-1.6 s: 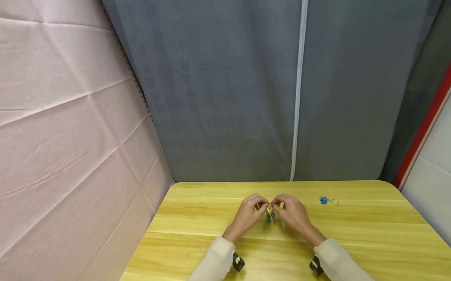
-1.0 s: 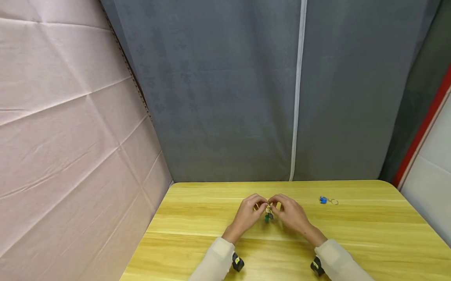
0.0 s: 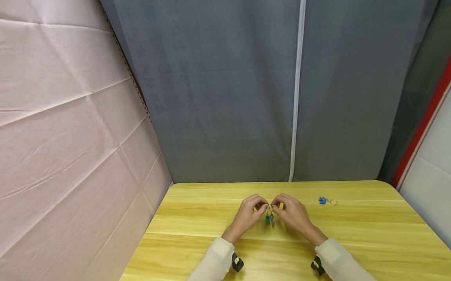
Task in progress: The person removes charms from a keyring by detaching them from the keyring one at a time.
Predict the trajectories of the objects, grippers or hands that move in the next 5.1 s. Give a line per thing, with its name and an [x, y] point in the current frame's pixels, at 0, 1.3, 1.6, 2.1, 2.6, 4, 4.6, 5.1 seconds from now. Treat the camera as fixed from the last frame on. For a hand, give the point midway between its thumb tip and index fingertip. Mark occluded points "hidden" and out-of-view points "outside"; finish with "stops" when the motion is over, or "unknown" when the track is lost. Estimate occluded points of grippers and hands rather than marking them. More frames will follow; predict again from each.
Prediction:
metal keyring with small key: [268, 208] [268, 208] [269, 210] [267, 210] [265, 209] [261, 207] stops
teal and grey charm: [272, 218] [273, 217] [273, 215] [276, 214] [278, 212] [304, 204] [315, 203] [322, 205]
left hand: [269, 207] [269, 205] [271, 207] [269, 206] [267, 206] [262, 205] stops
right hand: [274, 209] [271, 206] [275, 205] [277, 205] [281, 203] [307, 196] [320, 195] [327, 198]

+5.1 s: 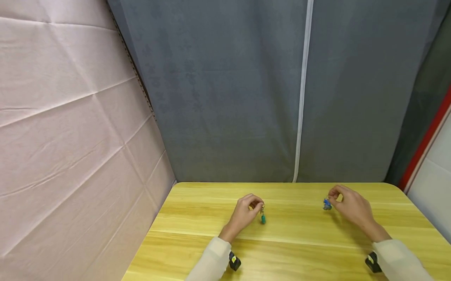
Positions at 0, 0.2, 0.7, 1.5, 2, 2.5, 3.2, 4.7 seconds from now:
teal and grey charm: [327, 207] [330, 208] [332, 212] [338, 213] stops
right hand: [332, 199] [334, 201] [341, 205] [356, 208] [360, 212] [360, 214] [352, 207] [283, 204]

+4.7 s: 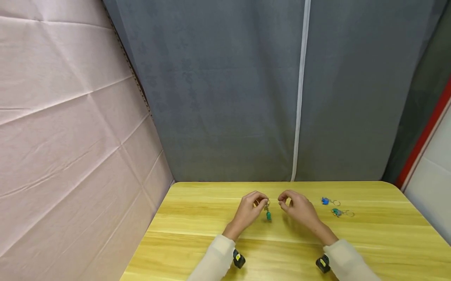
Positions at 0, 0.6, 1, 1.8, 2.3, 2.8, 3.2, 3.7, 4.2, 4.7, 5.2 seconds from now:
right hand: [281, 204] [272, 208] [273, 208] [275, 205] [276, 204] [275, 205] [273, 207] [273, 206] [275, 206] stops

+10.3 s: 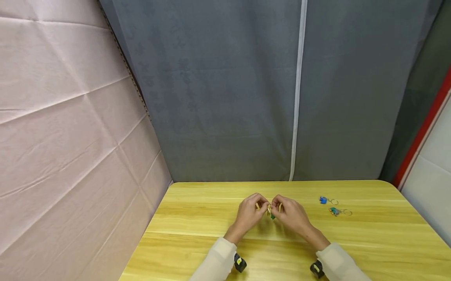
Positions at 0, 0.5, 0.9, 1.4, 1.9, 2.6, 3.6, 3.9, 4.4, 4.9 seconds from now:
metal keyring with small key: [269, 208] [268, 207] [269, 208] [268, 208] [265, 207] [262, 205] [255, 202] [251, 202] [246, 205] [242, 205]
green charm: [273, 216] [270, 215] [272, 216] [272, 218] [275, 215] [287, 205] [297, 205] [302, 205] [307, 208] [312, 208]
left hand: [269, 205] [268, 204] [269, 206] [267, 205] [267, 203] [263, 201] [256, 199] [251, 198] [245, 201] [241, 203]
right hand: [274, 210] [273, 208] [273, 210] [274, 210] [279, 207] [290, 200] [303, 198] [307, 199] [315, 202] [322, 201]

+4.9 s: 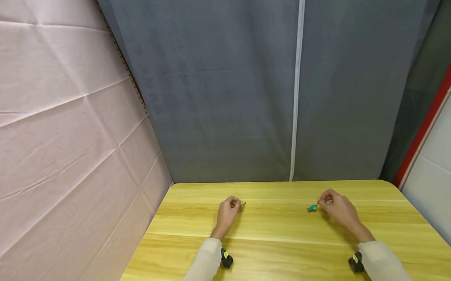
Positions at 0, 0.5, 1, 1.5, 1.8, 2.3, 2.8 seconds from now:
left hand: [241, 204] [238, 205] [233, 205] [229, 208] stops
right hand: [322, 202] [328, 204] [335, 206] [337, 208] [337, 208] [337, 205] [334, 204]

